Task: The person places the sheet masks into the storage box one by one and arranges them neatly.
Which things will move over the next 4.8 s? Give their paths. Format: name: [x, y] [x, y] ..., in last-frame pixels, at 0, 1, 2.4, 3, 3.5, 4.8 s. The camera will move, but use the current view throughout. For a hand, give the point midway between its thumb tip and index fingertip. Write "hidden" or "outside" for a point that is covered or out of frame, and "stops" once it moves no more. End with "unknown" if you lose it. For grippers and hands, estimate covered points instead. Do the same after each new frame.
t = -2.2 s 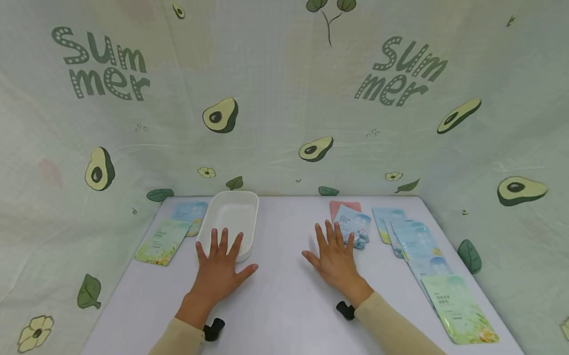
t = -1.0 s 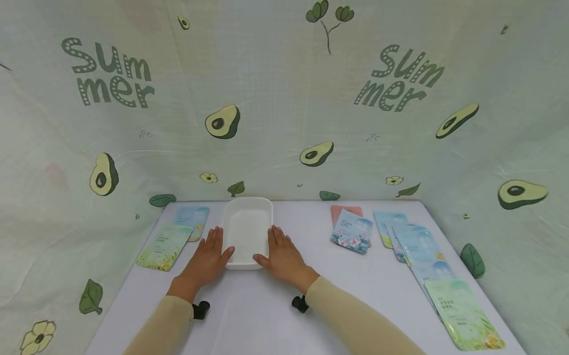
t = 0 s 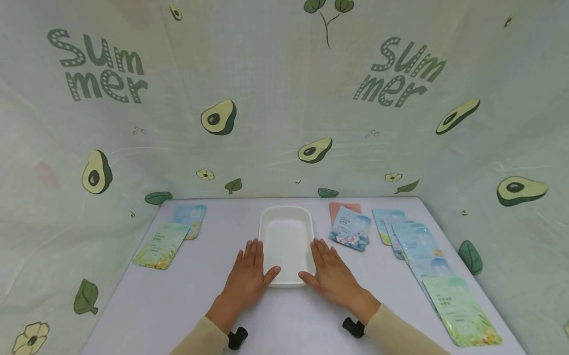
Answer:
blue mask packet with pink flowers: [350, 228] [350, 228] [347, 227] [342, 226] [340, 228] [318, 211]
right hand: [308, 262] [326, 244] [358, 222] [350, 218] [348, 218] [331, 200]

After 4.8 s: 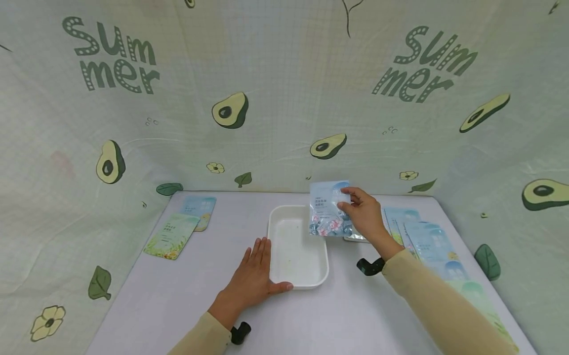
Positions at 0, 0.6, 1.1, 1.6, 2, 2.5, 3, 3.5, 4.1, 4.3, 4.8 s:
blue mask packet with pink flowers: [330, 209] [305, 227] [292, 235] [291, 239] [291, 240] stops
pink and silver mask packet: [357, 227] [357, 227] [357, 227] [357, 227] [357, 227] [357, 227] [357, 227] [377, 228] [371, 237] [372, 237] [377, 234]
right hand: [343, 198] [313, 216] [300, 226] [297, 230] [297, 229] [307, 222] [356, 223] [358, 235] [359, 231] [357, 224] [357, 226]

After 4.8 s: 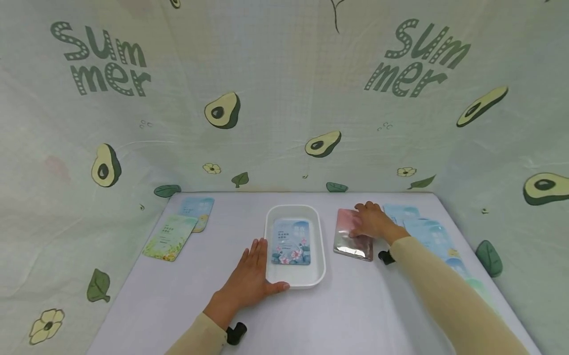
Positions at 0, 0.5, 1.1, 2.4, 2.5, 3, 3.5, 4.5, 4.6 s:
pink and silver mask packet: [354, 234] [353, 231] [350, 224] [343, 213] [343, 212] [337, 204] [318, 212] [287, 237] [288, 238]
right hand: [355, 224] [354, 219] [358, 208] [358, 204] [359, 202] [352, 194] [333, 201] [298, 229] [299, 230]

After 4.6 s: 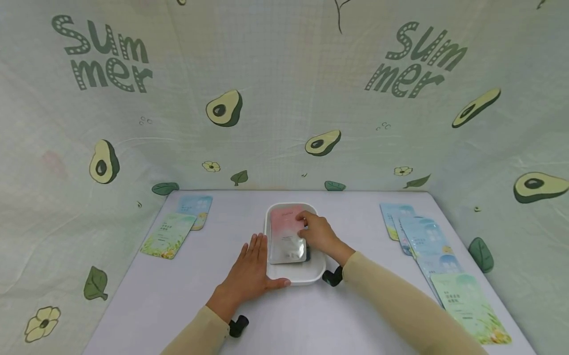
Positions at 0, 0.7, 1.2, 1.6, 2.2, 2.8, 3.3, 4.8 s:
blue and yellow mask packet: [397, 220] [397, 220] [397, 220] [397, 220] [398, 220] [387, 219] [349, 224] [347, 225]
blue and yellow mask packet: [427, 239] [427, 239] [427, 239] [427, 239] [428, 237] [422, 236] [415, 237] [415, 237]
right hand: [299, 227] [302, 224] [342, 227] [390, 235] [388, 235] [366, 233] [334, 241] [348, 218]

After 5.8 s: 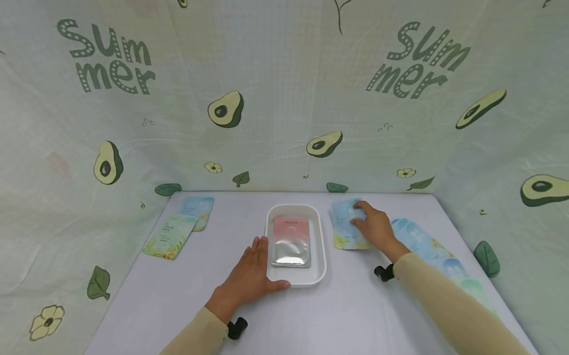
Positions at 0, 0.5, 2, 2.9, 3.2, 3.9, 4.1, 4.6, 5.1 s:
blue and yellow mask packet: [350, 224] [351, 218] [300, 231] [288, 236] [288, 236] [290, 241] stops
blue and yellow mask packet: [420, 241] [420, 241] [420, 241] [420, 241] [420, 241] [420, 241] [420, 241] [415, 241] [388, 231]
right hand: [356, 215] [361, 207] [309, 219] [297, 227] [298, 226] [337, 221] [365, 229] [406, 253] [373, 240]

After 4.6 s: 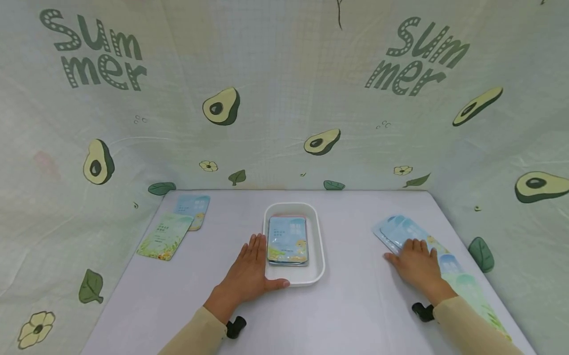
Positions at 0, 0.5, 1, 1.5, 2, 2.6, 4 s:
blue and yellow mask packet: [413, 239] [386, 229] [371, 223] [347, 232] [343, 230] [343, 231] [342, 225]
right hand: [403, 250] [370, 238] [378, 233] [350, 254] [348, 234] [345, 225] [348, 215]

